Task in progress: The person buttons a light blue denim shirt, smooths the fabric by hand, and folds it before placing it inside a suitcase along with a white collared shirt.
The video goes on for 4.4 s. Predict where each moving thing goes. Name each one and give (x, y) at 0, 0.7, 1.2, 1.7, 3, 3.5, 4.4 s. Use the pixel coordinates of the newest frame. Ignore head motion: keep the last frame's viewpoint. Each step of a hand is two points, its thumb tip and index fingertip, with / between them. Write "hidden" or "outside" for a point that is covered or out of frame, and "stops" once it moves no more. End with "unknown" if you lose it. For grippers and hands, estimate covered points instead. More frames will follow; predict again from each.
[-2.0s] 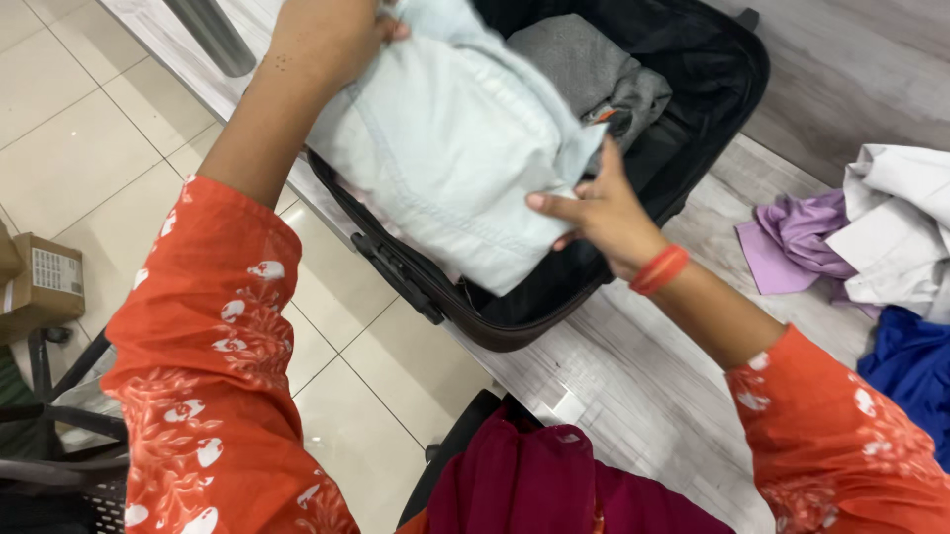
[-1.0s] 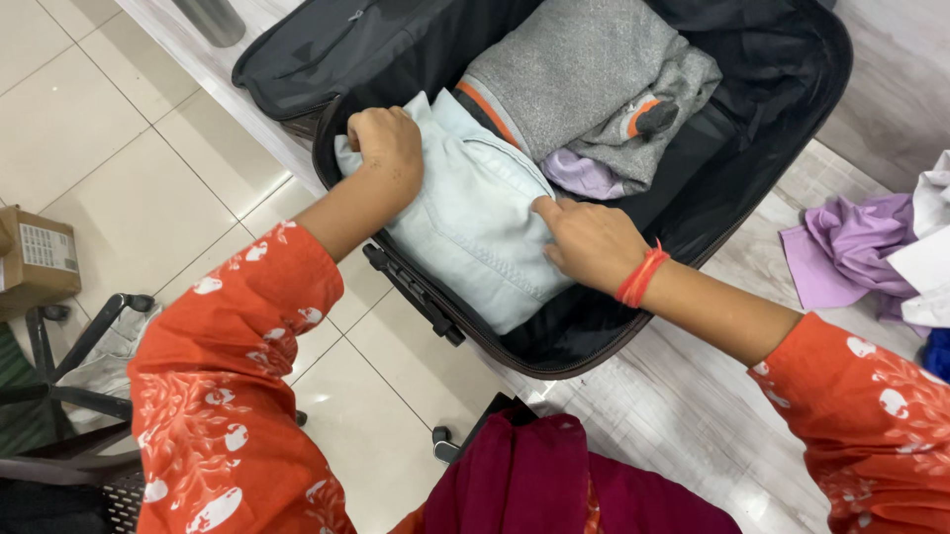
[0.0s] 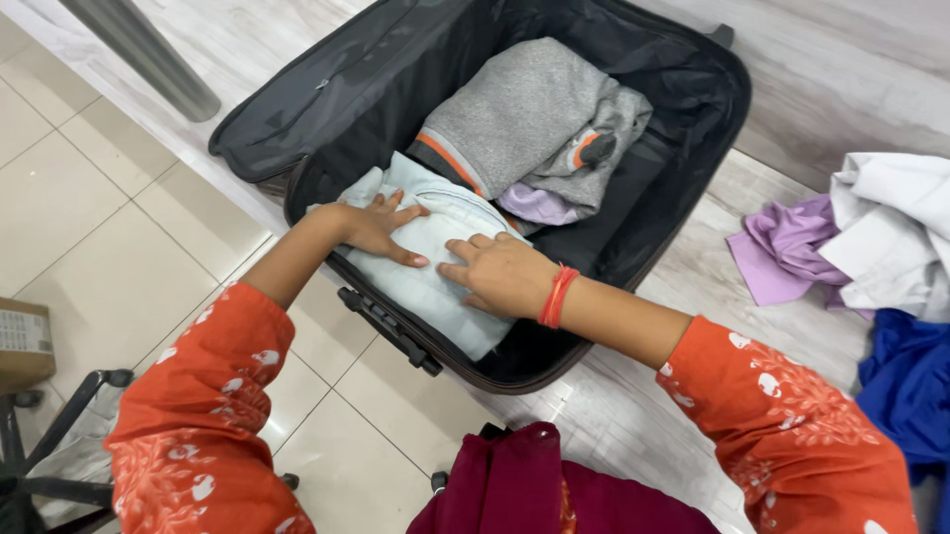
light blue denim shirt: (433, 249) (385, 246) stops
white collared shirt: (894, 234) (894, 234) (863, 226) (861, 233) (580, 199) (715, 362) (900, 419)
left hand: (418, 270)/(423, 211) (781, 344)/(856, 312) (910, 272)/(935, 266) (948, 266)/outside (766, 254)/(742, 227) outside (776, 406)/(790, 368)
right hand: (466, 314)/(429, 273) (796, 382)/(811, 363) (805, 351)/(876, 330) (822, 336)/(858, 321) (869, 305)/(888, 284) (898, 338)/(885, 309) outside

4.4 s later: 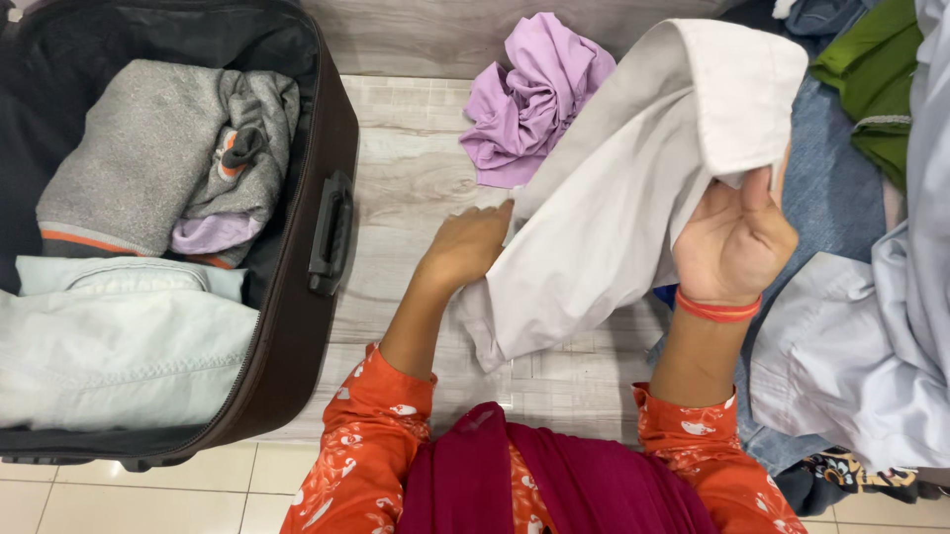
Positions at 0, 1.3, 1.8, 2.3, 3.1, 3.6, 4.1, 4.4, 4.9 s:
white collared shirt: (623, 200) (523, 228) (520, 226) (517, 205) (492, 242) (470, 204) (483, 188) (485, 210) (539, 217)
left hand: (516, 250)/(514, 214) (376, 150)/(375, 139) (433, 250)/(407, 174) (369, 160)/(363, 162) (465, 217)/(453, 170) (511, 288)/(521, 213) (484, 171)/(482, 150) (569, 269)/(577, 240) (596, 361)/(645, 315)
right hand: (758, 178)/(758, 119) (673, 171)/(703, 151) (584, 246)/(616, 218) (675, 149)/(681, 144) (562, 308)/(568, 261) (524, 269)/(516, 265) (610, 190)/(617, 169) (543, 237)/(528, 214) (588, 243)/(584, 214)

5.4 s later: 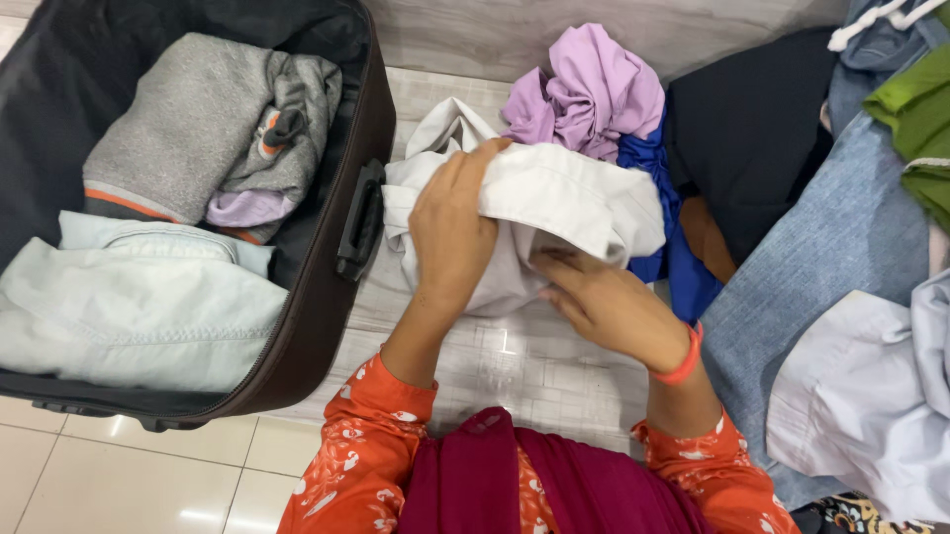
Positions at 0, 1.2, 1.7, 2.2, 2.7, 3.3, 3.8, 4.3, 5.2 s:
white collared shirt: (527, 208) (483, 198) (591, 243) (621, 237) (528, 162) (535, 170) (588, 204) (521, 203) (512, 211)
left hand: (488, 198)/(509, 147) (317, 153)/(315, 144) (361, 213)/(369, 189) (402, 228)/(423, 176) (496, 161)/(474, 114) (457, 314)/(481, 307) (418, 315)/(430, 276) (570, 416)/(578, 353) (532, 393)/(522, 322)
right hand: (552, 288)/(546, 247) (652, 275)/(667, 192) (807, 242)/(772, 188) (782, 185)/(868, 141) (637, 115)/(660, 84) (631, 286)/(637, 274) (864, 279)/(859, 248) (592, 212)/(601, 163) (703, 76)/(712, 71)

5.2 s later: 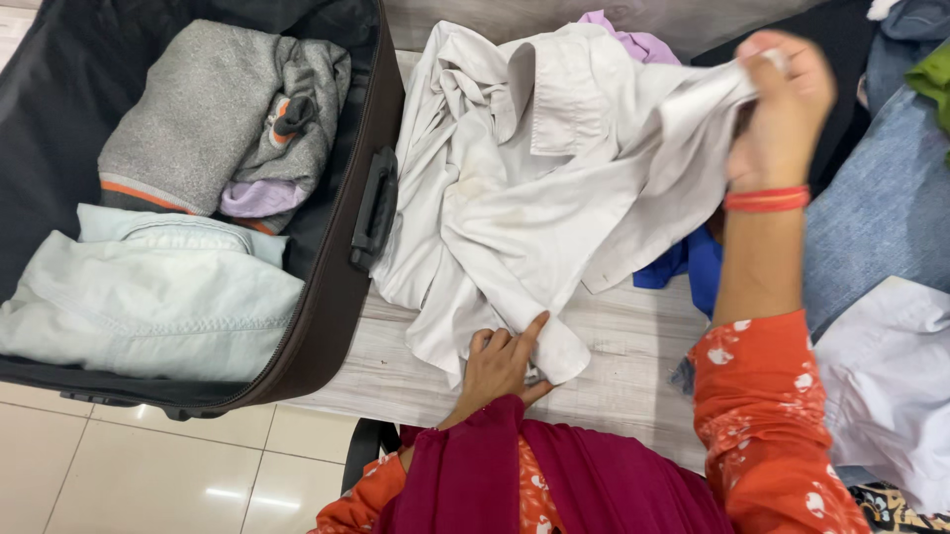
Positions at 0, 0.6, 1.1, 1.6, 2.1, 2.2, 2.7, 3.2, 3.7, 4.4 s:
white collared shirt: (534, 200) (540, 193) (541, 190) (550, 190) (573, 190) (572, 181) (568, 175) (567, 167) (572, 175) (572, 167)
left hand: (551, 387)/(542, 315) (462, 388)/(455, 322) (567, 377)/(579, 321) (592, 373)/(605, 324) (591, 94)/(579, 39) (592, 61)/(576, 7) (522, 32)/(516, 36) (461, 18)/(445, 5) (537, 94)/(525, 67) (496, 2)/(478, 35)
right hand: (744, 57)/(755, 52) (818, 73)/(820, 51) (584, 106)/(606, 101) (682, 15)/(676, 36) outside outside (621, 30)/(652, 25) (693, 19)/(696, 0) (662, 65)/(670, 33) (672, 32)/(687, 10)

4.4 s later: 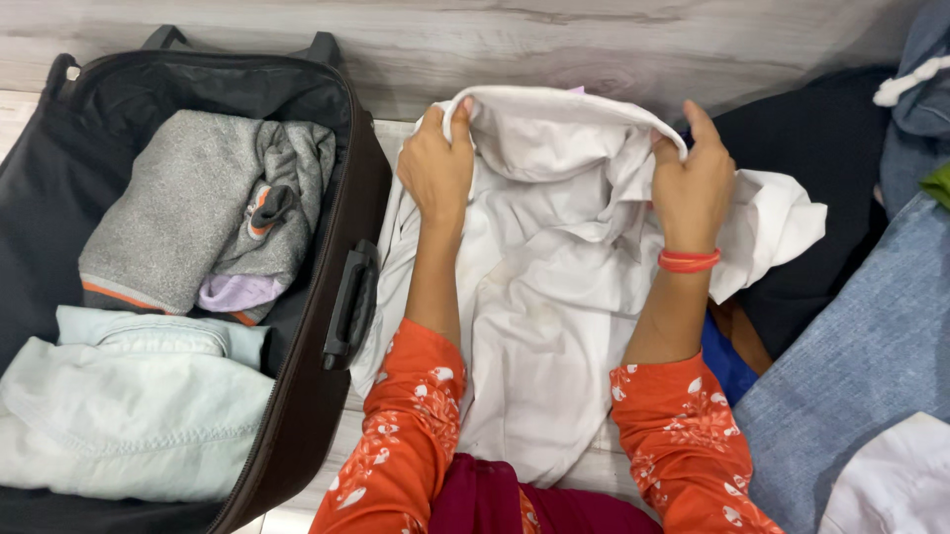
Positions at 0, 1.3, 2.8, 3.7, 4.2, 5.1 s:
white collared shirt: (557, 267) (567, 245) (539, 328) (530, 347) (549, 346) (547, 307)
left hand: (467, 100)/(452, 129) (637, 191)/(635, 140) (399, 430)/(364, 422) (384, 427)/(381, 412) (498, 479)/(509, 457) (429, 403)/(409, 390)
right hand: (659, 132)/(674, 107) (771, 173)/(765, 142) (580, 375)/(596, 352) (559, 396)/(547, 379) (559, 216)/(552, 197) (579, 131)/(595, 108)

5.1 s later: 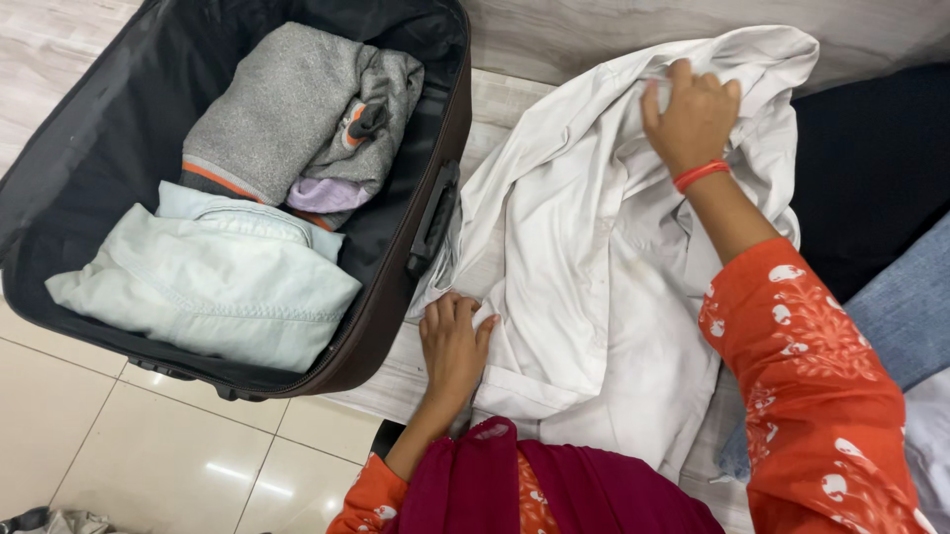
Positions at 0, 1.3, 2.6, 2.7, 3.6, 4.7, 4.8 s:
white collared shirt: (616, 245) (633, 249) (609, 246) (608, 251) (613, 251) (617, 210) (617, 211)
left hand: (492, 317)/(473, 305) (598, 136)/(595, 146) (495, 236)/(493, 212) (486, 237)/(486, 222) (531, 162)/(553, 139) (532, 135)/(547, 117) (528, 129)/(544, 111)
right hand: (671, 89)/(692, 68) (706, 175)/(710, 175) (559, 104)/(562, 102) (525, 133)/(531, 140) (636, 172)/(637, 90) (615, 51)/(612, 51) (617, 60)/(615, 56)

